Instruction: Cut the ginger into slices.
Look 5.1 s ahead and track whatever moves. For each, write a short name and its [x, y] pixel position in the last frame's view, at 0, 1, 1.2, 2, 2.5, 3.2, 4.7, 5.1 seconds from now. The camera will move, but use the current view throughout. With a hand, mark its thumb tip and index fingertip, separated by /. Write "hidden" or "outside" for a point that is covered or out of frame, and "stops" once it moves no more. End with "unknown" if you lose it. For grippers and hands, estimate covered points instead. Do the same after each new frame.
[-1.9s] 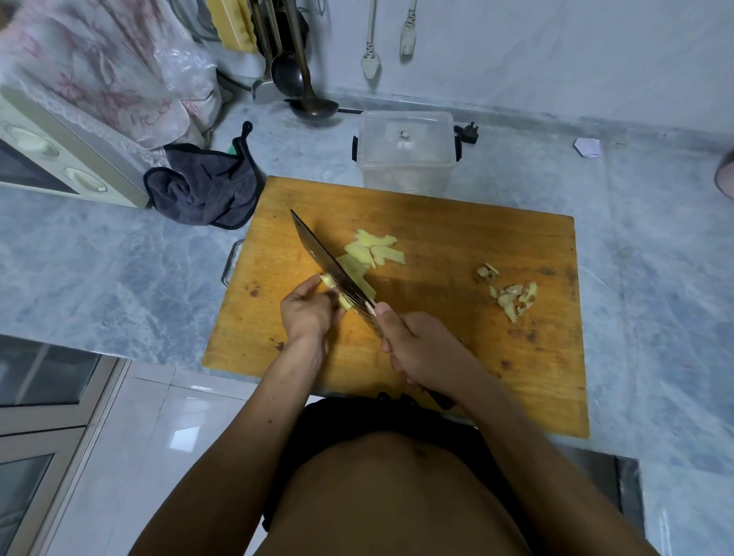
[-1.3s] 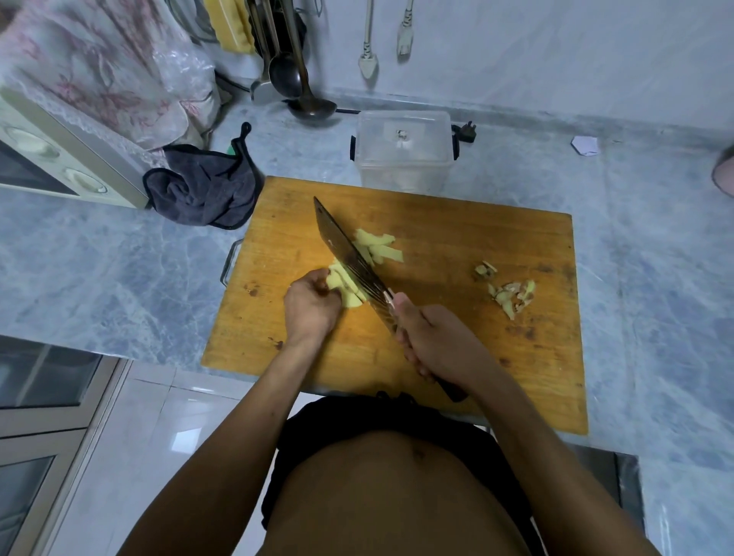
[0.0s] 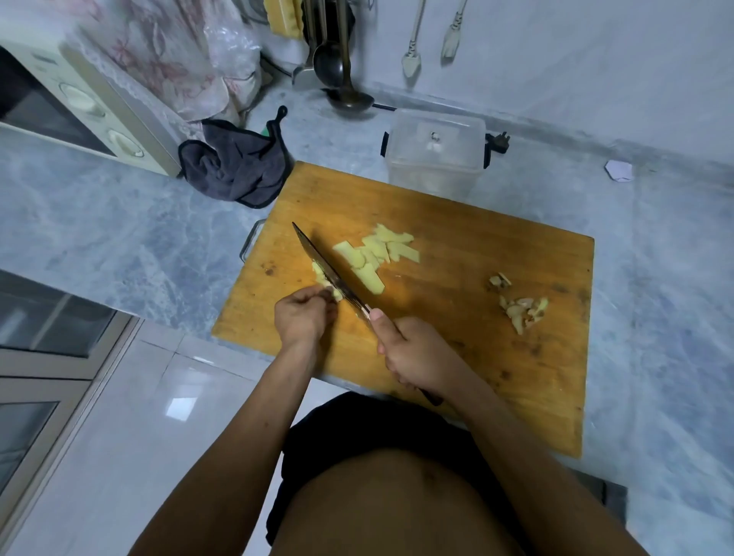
black patterned cleaver: [341, 284] [349, 283] [351, 282] [381, 265] [405, 263] [429, 263] [444, 262] [446, 262]
peeled ginger piece: [327, 282] [326, 277] [324, 277] [325, 268] [342, 262] [362, 257] [370, 249] [377, 258]
left hand: [324, 301]/[330, 292] [321, 292]/[315, 274] [325, 288]/[314, 275] [327, 269]/[327, 271] [353, 268]/[352, 261] [374, 267]/[369, 263] [378, 264]/[367, 259] [385, 270]/[379, 270]
right hand: [372, 304]/[382, 356] [385, 309]/[393, 354] [385, 307]/[392, 350] [421, 285]/[405, 334] [447, 283]/[424, 332] [468, 286]/[447, 334] [487, 287]/[468, 335] [486, 288]/[469, 331]

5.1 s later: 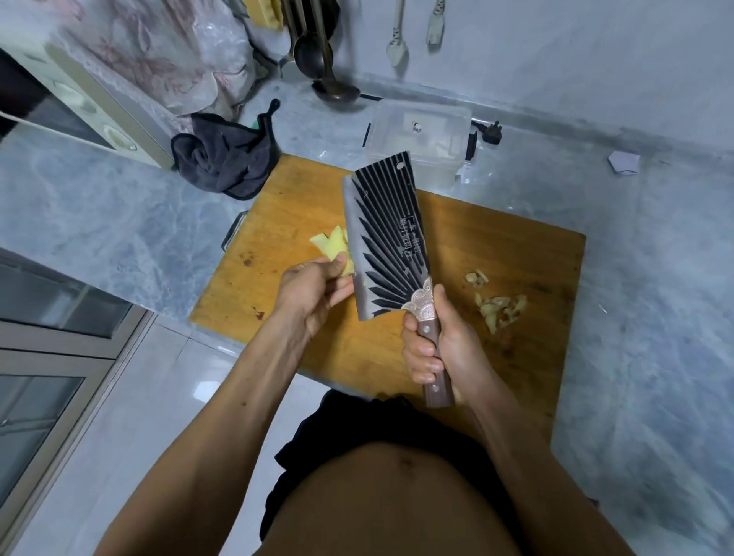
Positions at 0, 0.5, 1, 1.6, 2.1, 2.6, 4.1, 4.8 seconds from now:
peeled ginger piece: [338, 250] [343, 259] [347, 262] [344, 274] [349, 255] [354, 253] [363, 261] [363, 260]
left hand: [347, 262]/[340, 262] [355, 273]/[349, 273] [359, 271]/[355, 281] [350, 276]/[344, 268] [357, 255]/[353, 256] [358, 253]/[358, 252] [362, 255]/[361, 256] [362, 252]/[368, 258]
right hand: [439, 284]/[411, 327] [439, 280]/[409, 325] [438, 280]/[408, 323] [434, 283]/[402, 319] [442, 285]/[411, 321] [429, 281]/[392, 315] [443, 283]/[412, 324] [436, 286]/[408, 327]

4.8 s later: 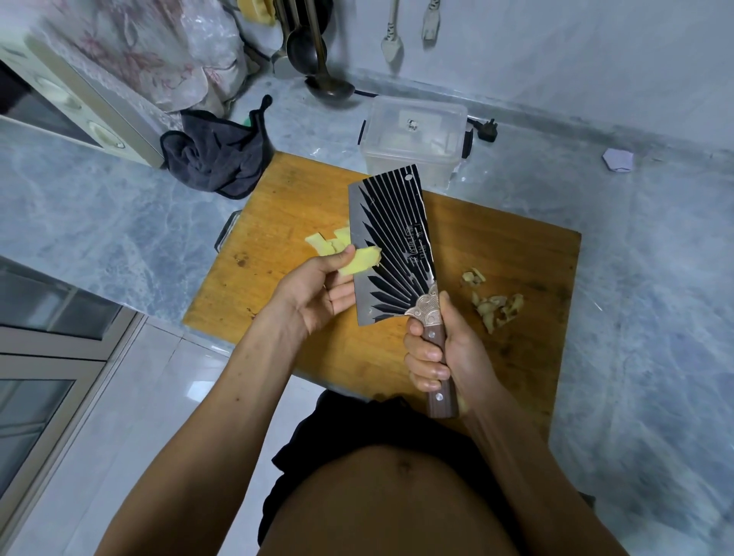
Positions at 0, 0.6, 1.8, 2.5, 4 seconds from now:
left hand: [360, 253]/[365, 258] [348, 276]/[350, 276] [348, 273]/[351, 270] [344, 272]/[349, 269] [345, 263]/[343, 261]

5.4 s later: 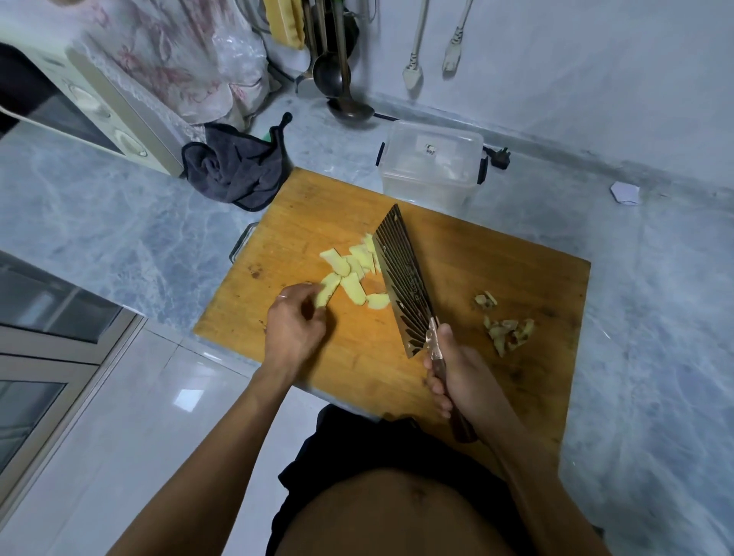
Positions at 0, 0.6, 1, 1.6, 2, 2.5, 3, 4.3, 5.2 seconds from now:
black patterned cleaver: [412, 298] [372, 310] [375, 308] [338, 308] [335, 306] [339, 312] [339, 315] [345, 304] [371, 307]
peeled ginger piece: [326, 291] [325, 301] [319, 302] [324, 309] [324, 309] [325, 308] [326, 308] [332, 309] [337, 333]
left hand: [321, 310]/[321, 289] [305, 316]/[309, 300] [304, 307]/[318, 292] [318, 308]/[317, 299] [319, 307]/[315, 299] [319, 310]/[315, 297] [319, 310]/[317, 296] [322, 302]/[323, 291] [324, 321]/[324, 313]
right hand: [439, 322]/[422, 372] [403, 334]/[400, 380] [407, 331]/[405, 375] [362, 322]/[362, 369] [361, 329]/[363, 376] [370, 338]/[374, 383] [372, 344]/[376, 389] [375, 326]/[375, 374] [407, 324]/[396, 372]

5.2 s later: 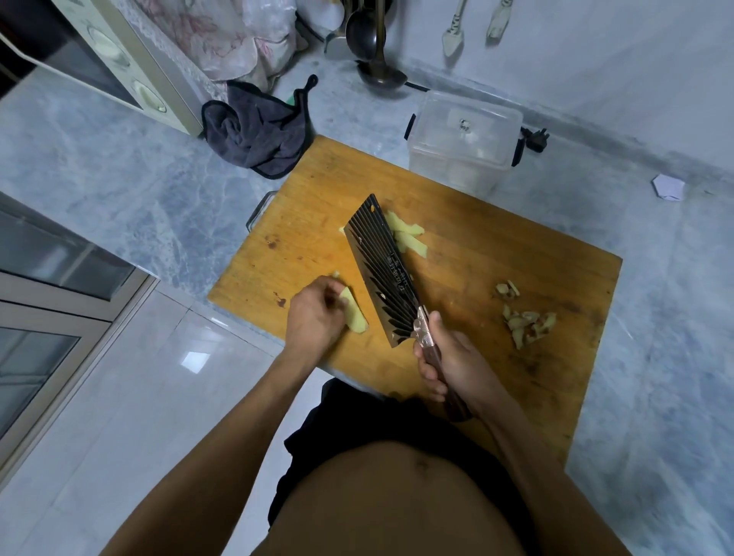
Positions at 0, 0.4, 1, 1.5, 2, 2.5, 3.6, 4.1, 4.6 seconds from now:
black patterned cleaver: [392, 288] [377, 286] [381, 290] [332, 313] [329, 315] [327, 322] [322, 323] [318, 321] [307, 315]
peeled ginger piece: [352, 311] [325, 303] [312, 295] [288, 280] stops
left hand: [340, 298]/[341, 289] [328, 284]/[337, 278] [296, 308]/[318, 299] [276, 302]/[295, 288] [270, 313]/[296, 288] [271, 312]/[295, 288] [271, 312]/[297, 289] [271, 311]/[299, 281] [263, 311]/[296, 277]
right hand: [428, 309]/[413, 356] [401, 316]/[406, 353] [394, 328]/[388, 356] [350, 337]/[340, 351] [349, 344]/[335, 361] [340, 355]/[324, 372] [337, 356]/[318, 372] [329, 354]/[313, 371] [317, 351]/[302, 368]

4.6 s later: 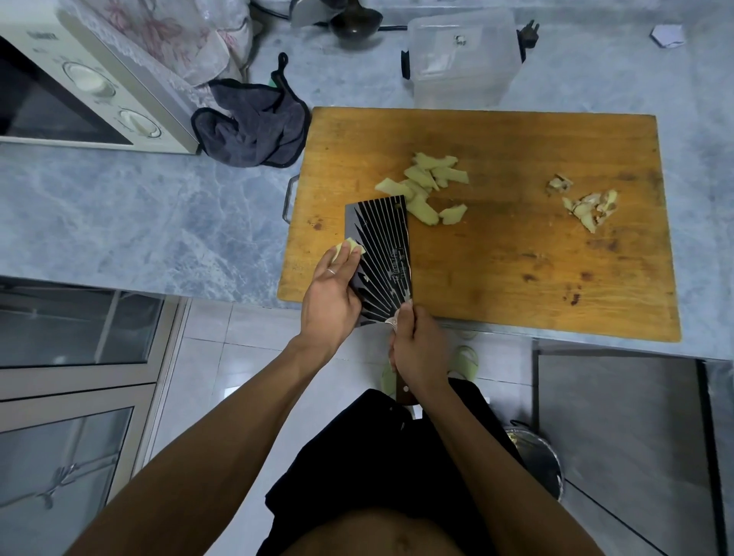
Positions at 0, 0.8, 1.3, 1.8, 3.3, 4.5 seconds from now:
black patterned cleaver: [383, 276] [379, 271] [420, 248] [439, 234] [538, 187] [562, 171]
peeled ginger piece: [349, 251] [369, 250] [331, 241] [347, 231] [360, 212] [360, 212]
pile of ginger slices: [423, 183] [423, 183] [423, 183] [423, 183] [423, 183] [447, 170]
left hand: [338, 290]/[355, 246] [351, 281]/[376, 249] [324, 248]/[326, 236] [333, 249]/[332, 235] [382, 244]/[382, 224] [464, 218]/[442, 160]
right hand: [407, 304]/[397, 327] [401, 298]/[392, 322] [448, 268]/[443, 296] [472, 243]/[475, 270] [581, 195]/[576, 231] [588, 187]/[595, 202]

